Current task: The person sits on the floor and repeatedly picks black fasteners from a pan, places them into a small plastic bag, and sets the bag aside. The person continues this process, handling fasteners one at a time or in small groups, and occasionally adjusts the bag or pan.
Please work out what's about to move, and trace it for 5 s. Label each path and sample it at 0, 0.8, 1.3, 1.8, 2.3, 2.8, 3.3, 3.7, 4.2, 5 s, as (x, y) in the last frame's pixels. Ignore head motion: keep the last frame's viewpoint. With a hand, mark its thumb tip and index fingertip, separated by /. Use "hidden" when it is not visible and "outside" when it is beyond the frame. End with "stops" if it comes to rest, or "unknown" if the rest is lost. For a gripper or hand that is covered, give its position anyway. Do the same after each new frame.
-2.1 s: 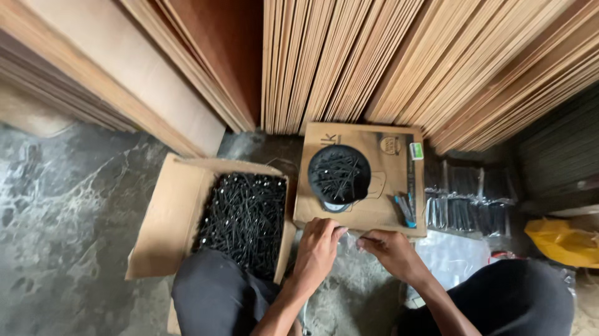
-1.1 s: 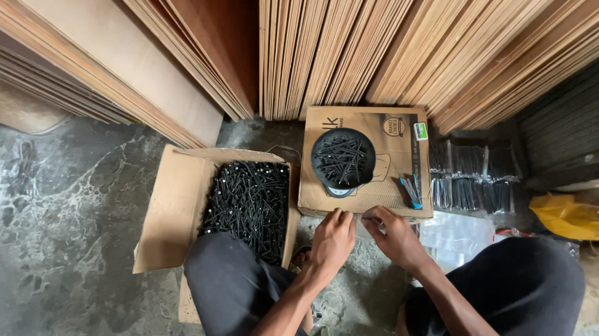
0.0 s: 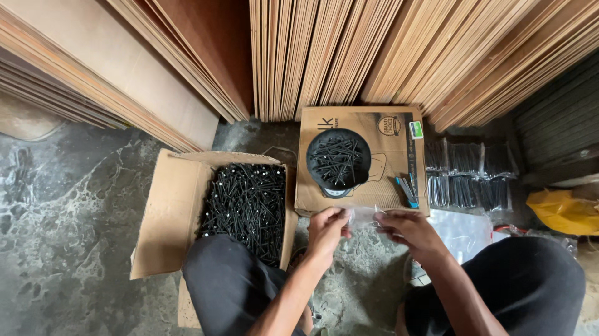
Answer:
small clear plastic bag: (363, 217) (357, 218) (364, 213) (358, 215) (364, 225) (361, 226) (351, 221) (333, 208) (331, 200) (337, 203)
left hand: (350, 211)/(350, 213) (357, 223)/(344, 222) (347, 222)/(346, 218) (337, 221)/(335, 202) (353, 232)/(359, 222) (347, 220)/(338, 229) (332, 228)/(335, 227) (313, 208)/(313, 209) (313, 201)/(312, 204) (311, 200)/(314, 203)
right hand: (377, 215)/(378, 218) (367, 231)/(367, 218) (383, 222)/(377, 213) (378, 220)/(378, 211) (378, 231)/(372, 217) (375, 231)/(372, 218) (369, 221)/(361, 219) (357, 184)/(354, 179) (343, 166)/(340, 165) (348, 201)/(349, 194)

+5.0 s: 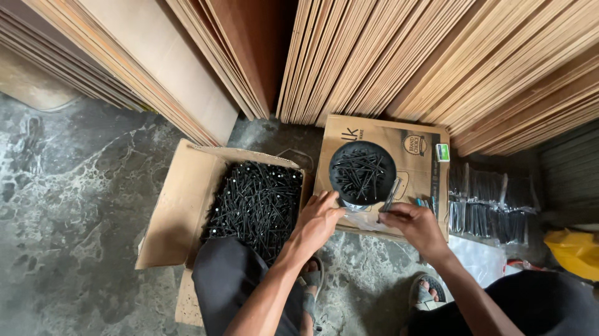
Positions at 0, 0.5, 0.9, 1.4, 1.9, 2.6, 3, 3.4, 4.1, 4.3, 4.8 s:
small clear plastic bag: (365, 220) (359, 221) (357, 220) (361, 220) (361, 218) (359, 214) (357, 214) (355, 207) (353, 206) (353, 208) (357, 210)
small bunch of black nails: (388, 201) (363, 214) (362, 216) (367, 218) (362, 217) (359, 214) (358, 212) hidden hidden hidden hidden
small bunch of black nails: hidden hidden hidden hidden hidden hidden hidden hidden (366, 189) (371, 190) (378, 191)
right hand: (379, 220)/(380, 213) (368, 225)/(366, 219) (372, 230)/(369, 227) (377, 229)/(377, 228) (378, 225)/(375, 220) (376, 216)/(370, 216) (374, 220)/(370, 218) (369, 191)/(375, 192) (369, 186)/(372, 191) (378, 186)/(379, 191) (371, 213)/(372, 204)

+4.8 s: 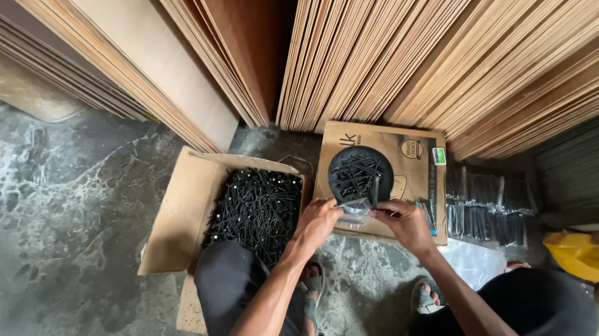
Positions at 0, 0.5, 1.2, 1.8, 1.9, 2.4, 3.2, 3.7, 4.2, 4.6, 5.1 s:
small bunch of black nails: (375, 193) (360, 217) (363, 217) (360, 214) (360, 213) (362, 216) (362, 217) hidden hidden hidden hidden
left hand: (338, 215)/(339, 220) (340, 219)/(345, 223) (343, 215)/(345, 217) (341, 213)/(342, 214) (341, 213)/(342, 216) (339, 217)/(350, 209) (341, 214)/(352, 209) (336, 215)/(350, 206) (337, 218)/(351, 216) (340, 213)/(346, 212) (341, 218)/(336, 222)
right hand: (369, 215)/(370, 206) (369, 226)/(367, 220) (376, 231)/(375, 229) (374, 226)/(370, 225) (375, 223)/(369, 223) (377, 222)/(374, 219) (377, 224)/(372, 220) (378, 225)/(371, 221) (379, 225)/(370, 219) (379, 213)/(374, 215) (383, 201)/(380, 199)

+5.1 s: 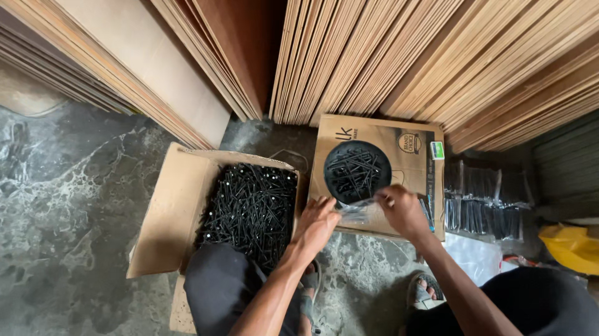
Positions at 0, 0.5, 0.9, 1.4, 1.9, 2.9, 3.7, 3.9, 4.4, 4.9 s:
small bunch of black nails: hidden hidden (352, 178) (377, 184) (371, 185) (361, 217) (359, 219) (358, 219) hidden hidden
left hand: (335, 217)/(331, 221) (336, 219)/(333, 225) (336, 218)/(331, 224) (336, 216)/(333, 223) (336, 218)/(335, 223) (344, 215)/(347, 217) (336, 215)/(347, 213) (341, 219)/(349, 220) stops
right hand: (378, 199)/(375, 197) (357, 177)/(353, 177) (353, 182)/(356, 183) (379, 195)/(388, 193) (372, 201)/(368, 195) (376, 225)/(373, 225) (378, 221)/(370, 223) (379, 221)/(375, 226) (371, 221)/(363, 225) (362, 216)/(360, 212)

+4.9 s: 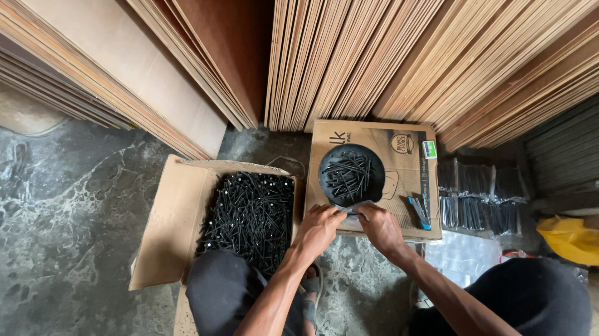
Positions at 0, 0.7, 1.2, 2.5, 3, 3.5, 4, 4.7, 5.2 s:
small clear plastic bag: (353, 215) (354, 220) (360, 216) (358, 215) (358, 218) (352, 219) (359, 222) stops
small bunch of black nails: hidden hidden hidden (371, 199) (364, 218) (353, 218) hidden hidden hidden
left hand: (334, 222)/(346, 219) (330, 221)/(345, 218) (332, 226)/(338, 226) (332, 226)/(337, 227) (332, 222)/(337, 223) (334, 220)/(338, 222) (333, 223)/(336, 215) (331, 229)/(334, 230) (332, 228)/(334, 229)
right hand: (357, 217)/(355, 213) (370, 226)/(369, 231) (375, 198)/(373, 201) (387, 210)/(382, 209) (378, 223)/(380, 228) (357, 227)/(363, 219) (369, 218)/(372, 220) (355, 194)/(358, 198) (363, 178)/(362, 180)

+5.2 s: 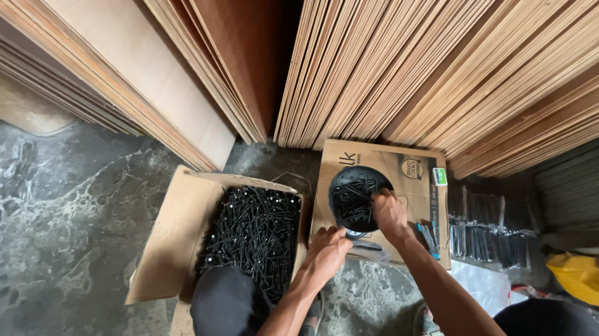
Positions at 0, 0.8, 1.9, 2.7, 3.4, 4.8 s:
small bunch of black nails: (372, 204) (383, 244) (367, 242) hidden hidden hidden
left hand: (341, 250)/(344, 252) (343, 243)/(348, 241) (343, 241)/(349, 242) (352, 243)/(350, 247) (349, 243)/(347, 247) (345, 239)/(353, 237)
right hand: (374, 201)/(373, 203) (400, 257)/(401, 257) (374, 249)/(384, 248) (387, 253)/(388, 257) (370, 216)/(381, 220) (357, 200)/(367, 205)

